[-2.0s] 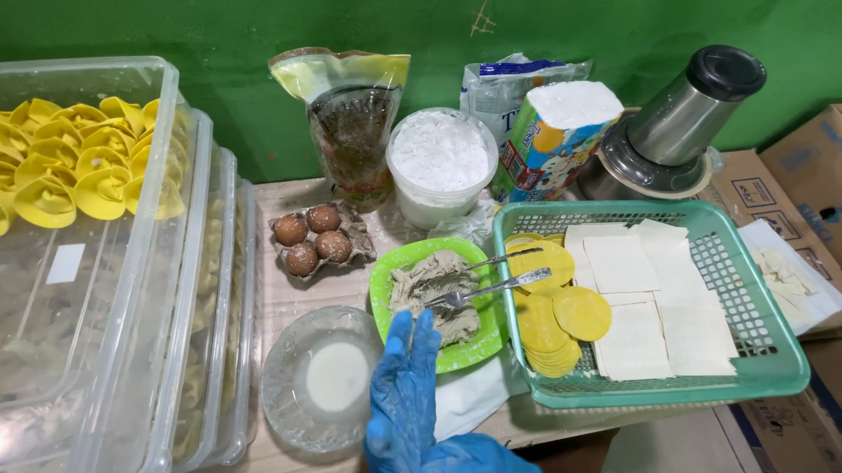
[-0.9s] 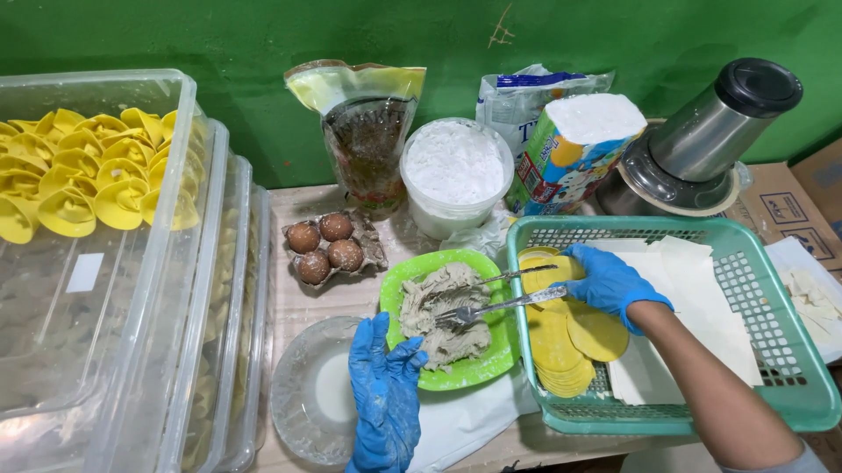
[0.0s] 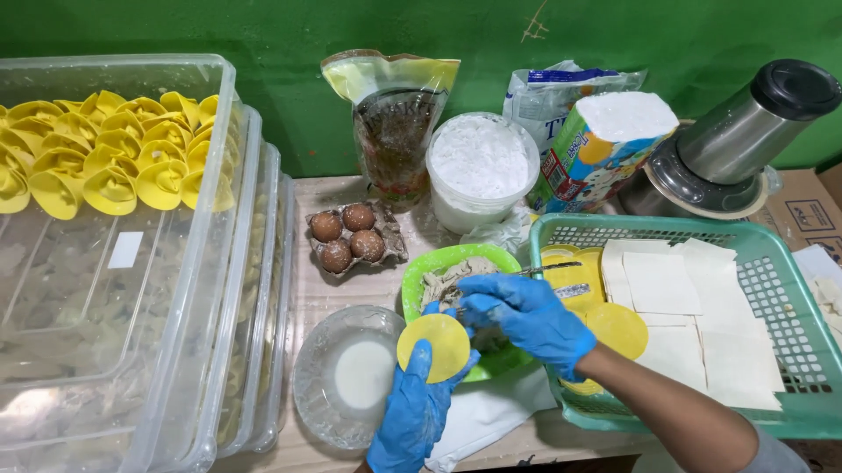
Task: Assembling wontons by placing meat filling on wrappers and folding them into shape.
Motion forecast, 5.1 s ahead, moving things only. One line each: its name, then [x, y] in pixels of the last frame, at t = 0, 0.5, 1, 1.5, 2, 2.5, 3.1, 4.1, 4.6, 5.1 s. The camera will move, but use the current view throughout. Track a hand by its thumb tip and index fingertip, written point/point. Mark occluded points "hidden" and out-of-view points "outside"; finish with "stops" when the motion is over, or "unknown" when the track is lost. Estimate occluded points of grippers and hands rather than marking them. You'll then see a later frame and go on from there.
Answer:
round yellow wonton wrapper: [433, 347] [409, 348] [419, 357] [445, 373] [449, 379] stops
silver metal fork: [516, 301] [523, 300] [536, 281] [522, 279] [523, 280] [517, 285] [508, 296] [531, 283] [513, 305] [519, 302]
left hand: [420, 342]/[432, 313] [404, 349]/[402, 316] [428, 367]/[403, 325] [441, 376]/[418, 335] [444, 386]/[414, 348] stops
right hand: [478, 305]/[458, 290] [515, 306]/[485, 294] [522, 287]/[495, 279] [500, 300]/[494, 298] [503, 292]/[478, 289] [500, 295]/[468, 294] [491, 306]/[467, 306] [525, 284]/[526, 290] [494, 297]/[507, 318] [501, 304]/[511, 313]

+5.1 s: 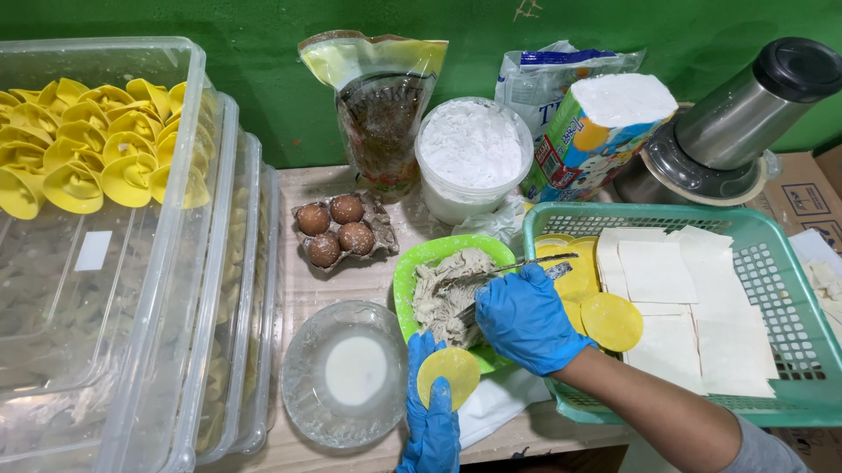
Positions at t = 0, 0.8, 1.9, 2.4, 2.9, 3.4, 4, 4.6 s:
round yellow wonton wrapper: [447, 377] [412, 323] [413, 325] [420, 331] [418, 333] [410, 333] [395, 311] [346, 296]
silver metal fork: [514, 293] [514, 270] [507, 306] [514, 309] [525, 313] [515, 304] [518, 300] [509, 298]
dab of meat filling: hidden hidden [429, 319] [429, 330] [423, 338] [420, 332] [410, 305] [357, 287]
left hand: [439, 379]/[413, 340] [408, 330]/[396, 291] [396, 318]/[432, 297] [402, 323]/[438, 305] [410, 331]/[435, 310] [419, 335]/[435, 309] [402, 313]/[408, 286] [352, 296]/[356, 267]
right hand: [496, 296]/[506, 304] [497, 286]/[481, 271] [443, 316]/[450, 308] [437, 326]/[471, 317] [435, 327]/[476, 315] [433, 324]/[467, 300] [456, 309]/[472, 289] [454, 299]/[450, 290]

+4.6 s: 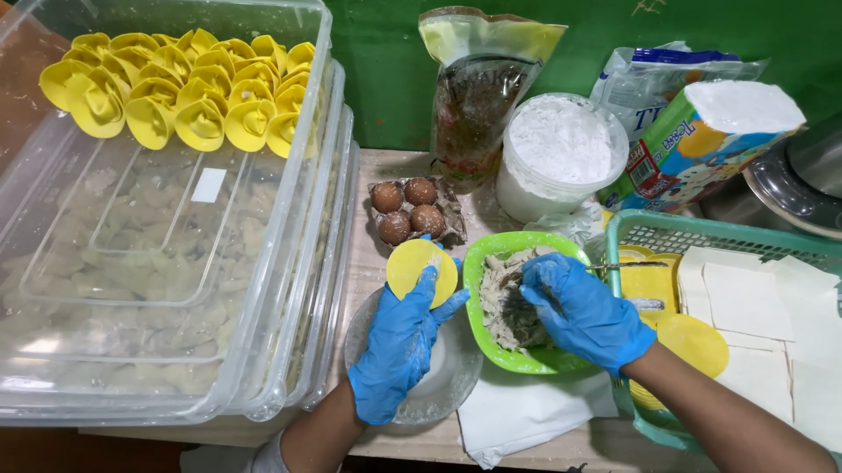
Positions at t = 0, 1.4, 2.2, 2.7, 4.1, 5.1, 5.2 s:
round yellow wonton wrapper: [421, 273] [455, 295] [444, 288] [443, 289] [464, 322] [469, 307] [466, 306]
dab of meat filling: [433, 265] [467, 294] [458, 285] [456, 285] [465, 330] [474, 316] [468, 315]
left hand: [430, 272]/[432, 247] [459, 293]/[475, 266] [444, 287]/[460, 265] [448, 286]/[466, 265] [448, 295]/[477, 282] [452, 310]/[461, 283] [450, 321]/[454, 288]
right hand: [528, 294]/[524, 285] [512, 296]/[484, 266] [503, 325]/[466, 299] [498, 328]/[465, 303] [482, 332]/[461, 316] [521, 313]/[489, 282] [507, 317]/[490, 279]

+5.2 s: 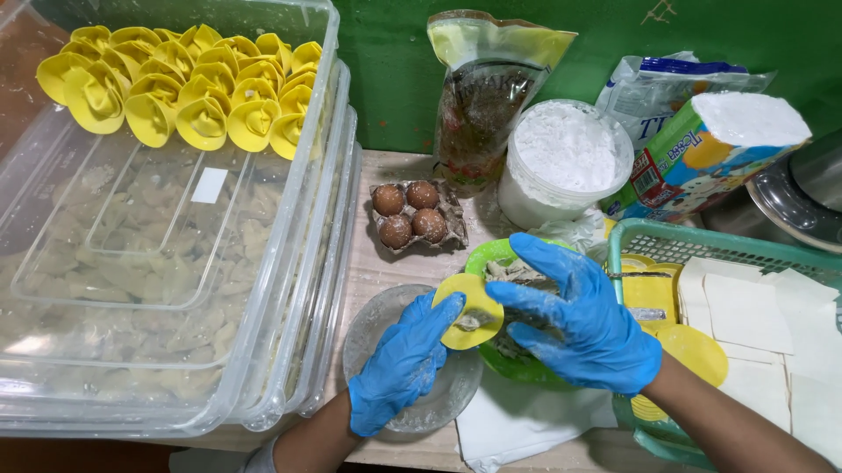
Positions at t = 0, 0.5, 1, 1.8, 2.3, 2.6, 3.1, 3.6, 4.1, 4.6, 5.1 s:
round yellow wonton wrapper: [467, 311] [471, 321] [474, 306] [472, 300] [476, 312] [479, 314] [485, 313] [478, 324] [484, 348] [477, 320] [473, 329]
left hand: [450, 326]/[455, 293] [467, 313]/[484, 298] [460, 332]/[465, 300] [476, 311]/[493, 284] [488, 322]/[499, 295] [490, 324]/[498, 302] [493, 329]/[501, 296] [487, 327]/[486, 322] [494, 340]/[495, 317] [478, 318]/[492, 307] [470, 314]/[477, 300]
right hand: [510, 324]/[495, 286] [488, 338]/[485, 320] [492, 320]/[502, 303] [498, 306]/[496, 268] [487, 316]/[481, 299] [491, 316]/[491, 322] [500, 306]/[502, 284] [518, 299]/[502, 286] [501, 323]/[493, 317] [495, 328]/[490, 295] [499, 337]/[488, 307]

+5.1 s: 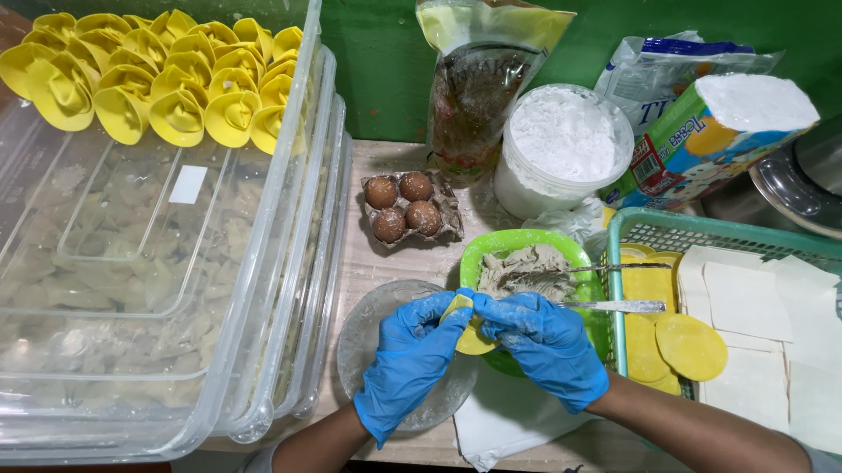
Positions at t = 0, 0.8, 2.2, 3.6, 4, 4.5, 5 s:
round yellow wonton wrapper: [468, 326] [461, 322] [451, 306] [472, 336] [466, 321] [460, 333] [460, 329]
left hand: [465, 310]/[472, 295] [463, 311]/[469, 291] [438, 295]/[445, 264] [458, 320]/[461, 328] [474, 325]/[484, 290] [473, 334]/[480, 306] [471, 336]/[479, 296]
right hand: [495, 333]/[484, 302] [482, 318]/[478, 305] [488, 313]/[466, 281] [494, 321]/[474, 291] [478, 314]/[471, 294] [477, 322]/[479, 328] [482, 319]/[473, 313]

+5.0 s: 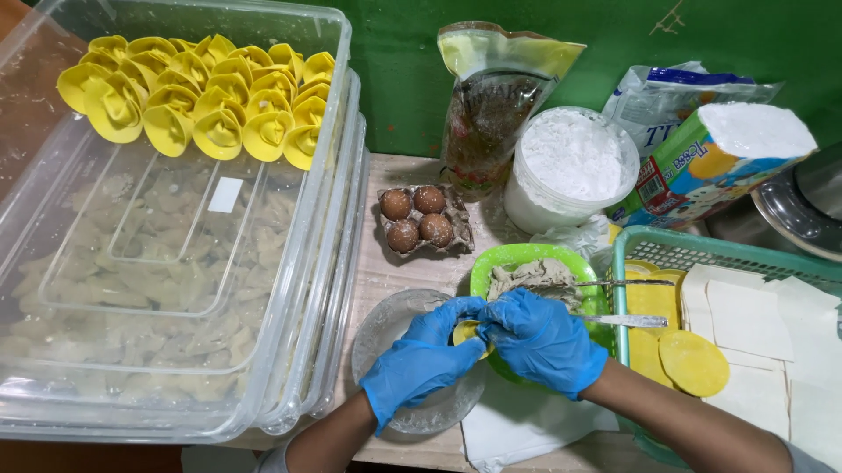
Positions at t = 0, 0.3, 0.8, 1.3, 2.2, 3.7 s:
round yellow wonton wrapper: [471, 336] [467, 341] [293, 196] [299, 167] [290, 185] [297, 179]
left hand: [483, 343]/[491, 305] [482, 357]/[480, 280] outside/[220, 372] [258, 214]/[303, 171] [241, 232]/[305, 170] [300, 224]/[315, 176]
right hand: [492, 328]/[483, 322] [482, 330]/[477, 327] [323, 166]/[313, 155] [297, 144]/[296, 125] [360, 145]/[322, 24] [320, 141]/[323, 147]

